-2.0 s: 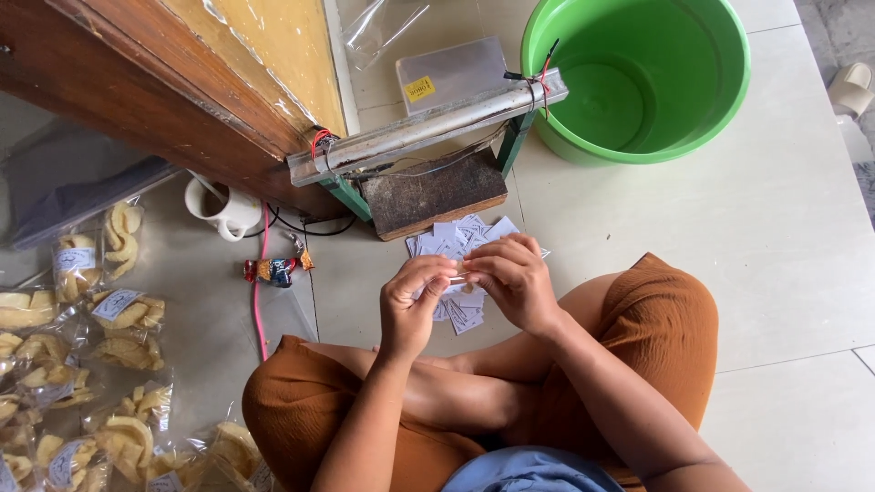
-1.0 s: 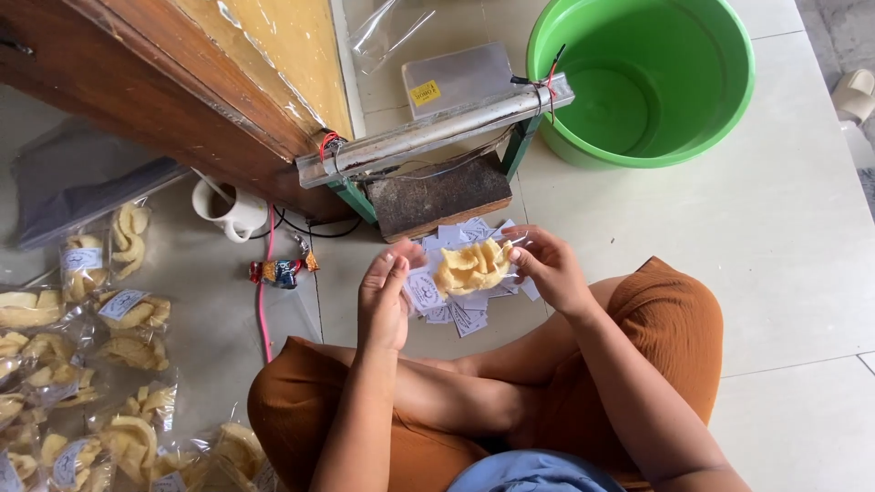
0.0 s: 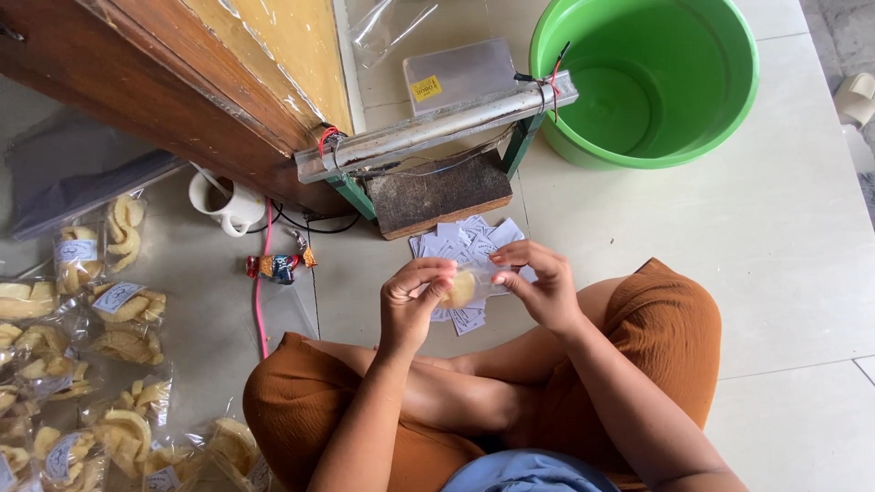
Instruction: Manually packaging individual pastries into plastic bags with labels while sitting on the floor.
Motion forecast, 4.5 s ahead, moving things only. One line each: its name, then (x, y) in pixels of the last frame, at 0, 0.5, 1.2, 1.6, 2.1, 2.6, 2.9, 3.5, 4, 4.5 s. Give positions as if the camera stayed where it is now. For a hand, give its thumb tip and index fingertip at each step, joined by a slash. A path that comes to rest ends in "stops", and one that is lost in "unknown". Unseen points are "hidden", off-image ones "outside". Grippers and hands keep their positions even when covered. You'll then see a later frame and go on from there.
clear plastic bag of pastries: (466, 284) (453, 279) (462, 290) (467, 293) (506, 258) (739, 12) outside (631, 226) (629, 206) (552, 84)
left hand: (452, 281)/(454, 275) (430, 274)/(437, 269) (448, 278)/(455, 273) (469, 291)/(471, 286) (464, 282)/(447, 246) (453, 276)/(447, 248) (451, 280)/(444, 254) (457, 287)/(457, 261) stops
right hand: (490, 277)/(492, 263) (499, 260)/(498, 257) (506, 267)/(488, 259) (478, 301)/(470, 262) (562, 245)/(556, 212) (802, 63)/(833, 62) outside (711, 220)/(712, 215) (673, 192)/(674, 163) outside

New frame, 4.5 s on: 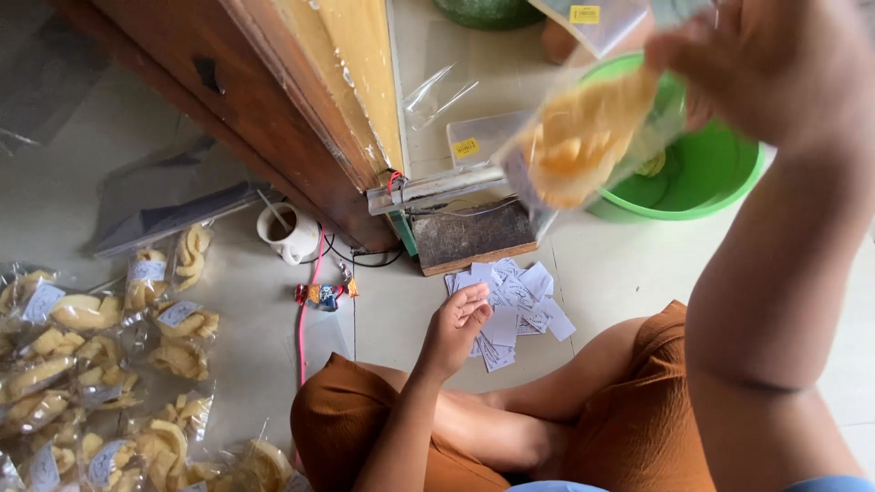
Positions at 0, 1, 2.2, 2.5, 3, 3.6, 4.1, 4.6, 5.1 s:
clear plastic bag of pastries: (585, 133) (510, 317) (246, 393) hidden hidden hidden hidden hidden hidden
clear plastic bag of pastries: (654, 163) (654, 163) (654, 163) (654, 163) (654, 163) (633, 122) (688, 76) (469, 319) (434, 275)
left hand: (489, 307)/(485, 285) (499, 303)/(476, 281) (306, 341)/(322, 298) (321, 296)/(357, 261) (400, 278)/(412, 266) (464, 287)/(462, 280) (481, 303)/(475, 283) (462, 352)/(480, 306) (419, 313)/(429, 248)
right hand: (636, 43)/(702, 68) (557, 288)/(546, 307) (602, 262)/(580, 258) (600, 260)/(586, 254) (638, 178)/(637, 176) (612, 171)/(627, 142) (682, 182)/(712, 136) (538, 363)/(511, 342) (502, 338)/(481, 301)

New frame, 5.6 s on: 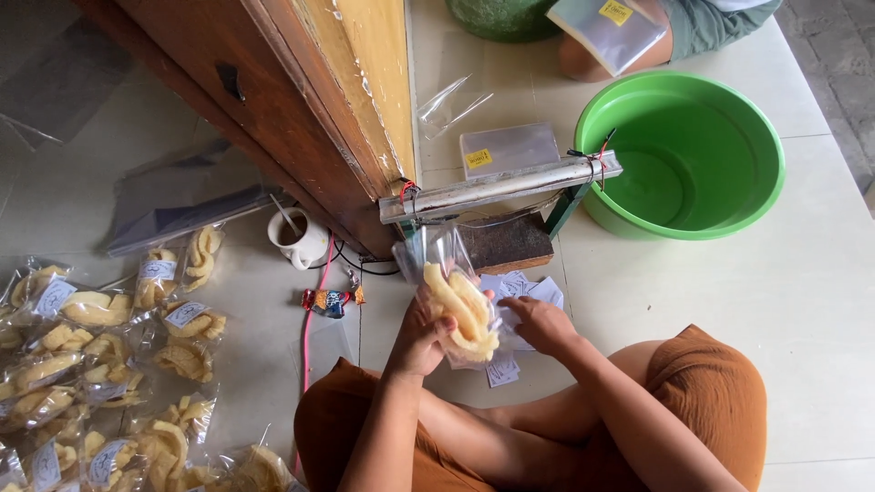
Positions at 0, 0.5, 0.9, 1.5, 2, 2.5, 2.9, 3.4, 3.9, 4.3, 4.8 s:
clear plastic bag of pastries: (457, 306) (469, 298) (473, 302) (494, 328) (489, 334) (474, 311) (485, 326) (483, 326) (494, 332) stops
white paper label: hidden hidden (549, 289) (567, 330) (584, 324) (560, 250) (584, 240) (582, 256) (567, 257) (544, 268) (527, 316)
left hand: (457, 323)/(450, 261) (480, 318)/(448, 263) (487, 328)/(447, 269) (497, 360)/(495, 306) (492, 365)/(492, 307) (445, 299)/(470, 275) (483, 362)/(482, 293) (477, 372)/(476, 289) (485, 383)/(487, 299) (485, 383)/(485, 296) (493, 372)/(485, 292)
right hand: (520, 328)/(501, 305) (526, 319)/(509, 281) (540, 307)/(527, 275) (555, 331)/(559, 337) (562, 331)/(567, 333) (568, 268)/(568, 232) (591, 262)/(589, 241) (592, 268)/(581, 260) (580, 248)/(572, 227) (567, 270)/(564, 257) (548, 305)/(536, 306)

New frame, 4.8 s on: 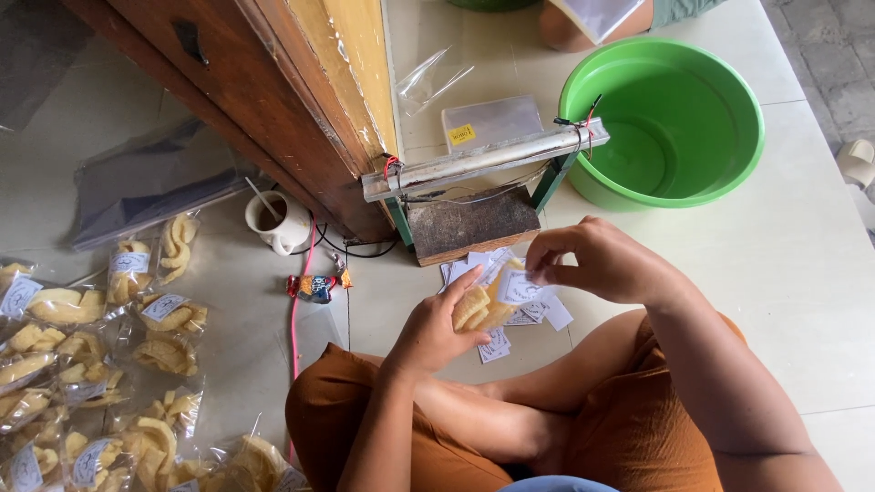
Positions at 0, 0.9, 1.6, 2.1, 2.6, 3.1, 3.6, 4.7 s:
clear plastic bag of pastries: (488, 299) (463, 331) (465, 320) (469, 315) (472, 311) (459, 303) (455, 285) (504, 293)
white paper label: (520, 287) (521, 354) hidden hidden hidden hidden hidden (502, 319)
left hand: (487, 346)/(476, 266) (448, 336)/(443, 372) (468, 324)/(460, 328) (440, 310)/(440, 306) (443, 291)/(443, 293) (456, 297)/(399, 257) (471, 308)/(419, 265) (511, 347)/(477, 264)
right hand: (541, 275)/(529, 276) (540, 362)/(527, 327) (514, 340)/(519, 311) (527, 337)/(535, 315) (541, 337)/(545, 316) (720, 399)/(749, 372) (663, 40)/outside (563, 287)/(554, 257)

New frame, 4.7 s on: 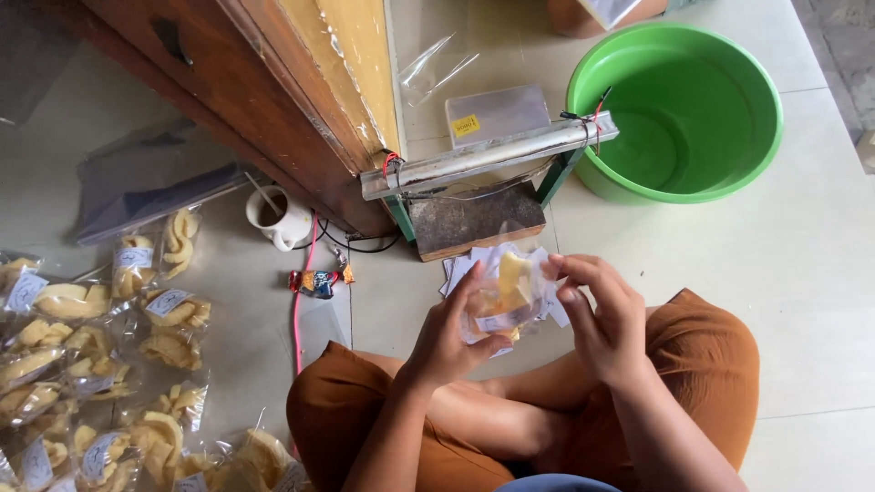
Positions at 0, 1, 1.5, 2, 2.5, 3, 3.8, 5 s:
clear plastic bag of pastries: (503, 292) (502, 315) (497, 320) (488, 325) (495, 308) (497, 279) (482, 251) (476, 231)
white paper label: (500, 320) (514, 339) hidden hidden hidden hidden (487, 266) (477, 248)
left hand: (510, 347)/(476, 263) (506, 374)/(466, 273) (464, 327)/(460, 316) (446, 306)/(439, 318) (462, 305)/(472, 295) (478, 303)/(467, 302) (436, 215)/(438, 214) (425, 196)/(427, 197)
right hand: (563, 288)/(555, 257) (523, 305)/(507, 283) (542, 329)/(529, 325) (550, 292)/(545, 296) (550, 283)/(527, 281) (533, 287)/(532, 284) (523, 194)/(526, 203) (510, 174)/(514, 181)

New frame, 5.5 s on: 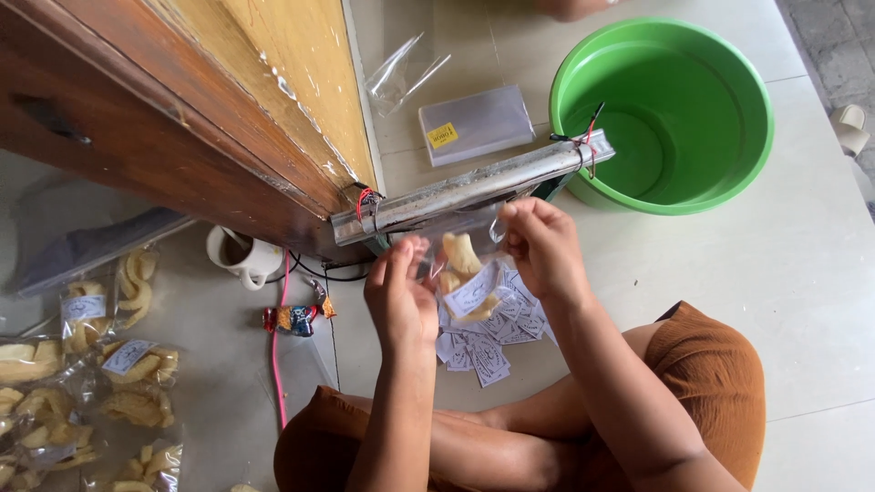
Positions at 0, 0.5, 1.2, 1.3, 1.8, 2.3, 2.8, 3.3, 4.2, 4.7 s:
clear plastic bag of pastries: (466, 273) (447, 413) (549, 429) (547, 413) outside outside outside outside outside hidden
white paper label: (472, 291) hidden hidden hidden hidden hidden hidden hidden (190, 487) hidden
left hand: (405, 243)/(407, 244) (409, 451)/(408, 440) (477, 461)/(483, 444) (506, 480)/(496, 433) outside outside outside outside (247, 473)/(215, 448) (349, 394)/(366, 363)
right hand: (501, 210)/(506, 215) (588, 304)/(572, 291) (545, 452)/(543, 352) (552, 429)/(537, 355) outside/(605, 468) outside outside outside outside/(692, 372) (614, 368)/(616, 359)

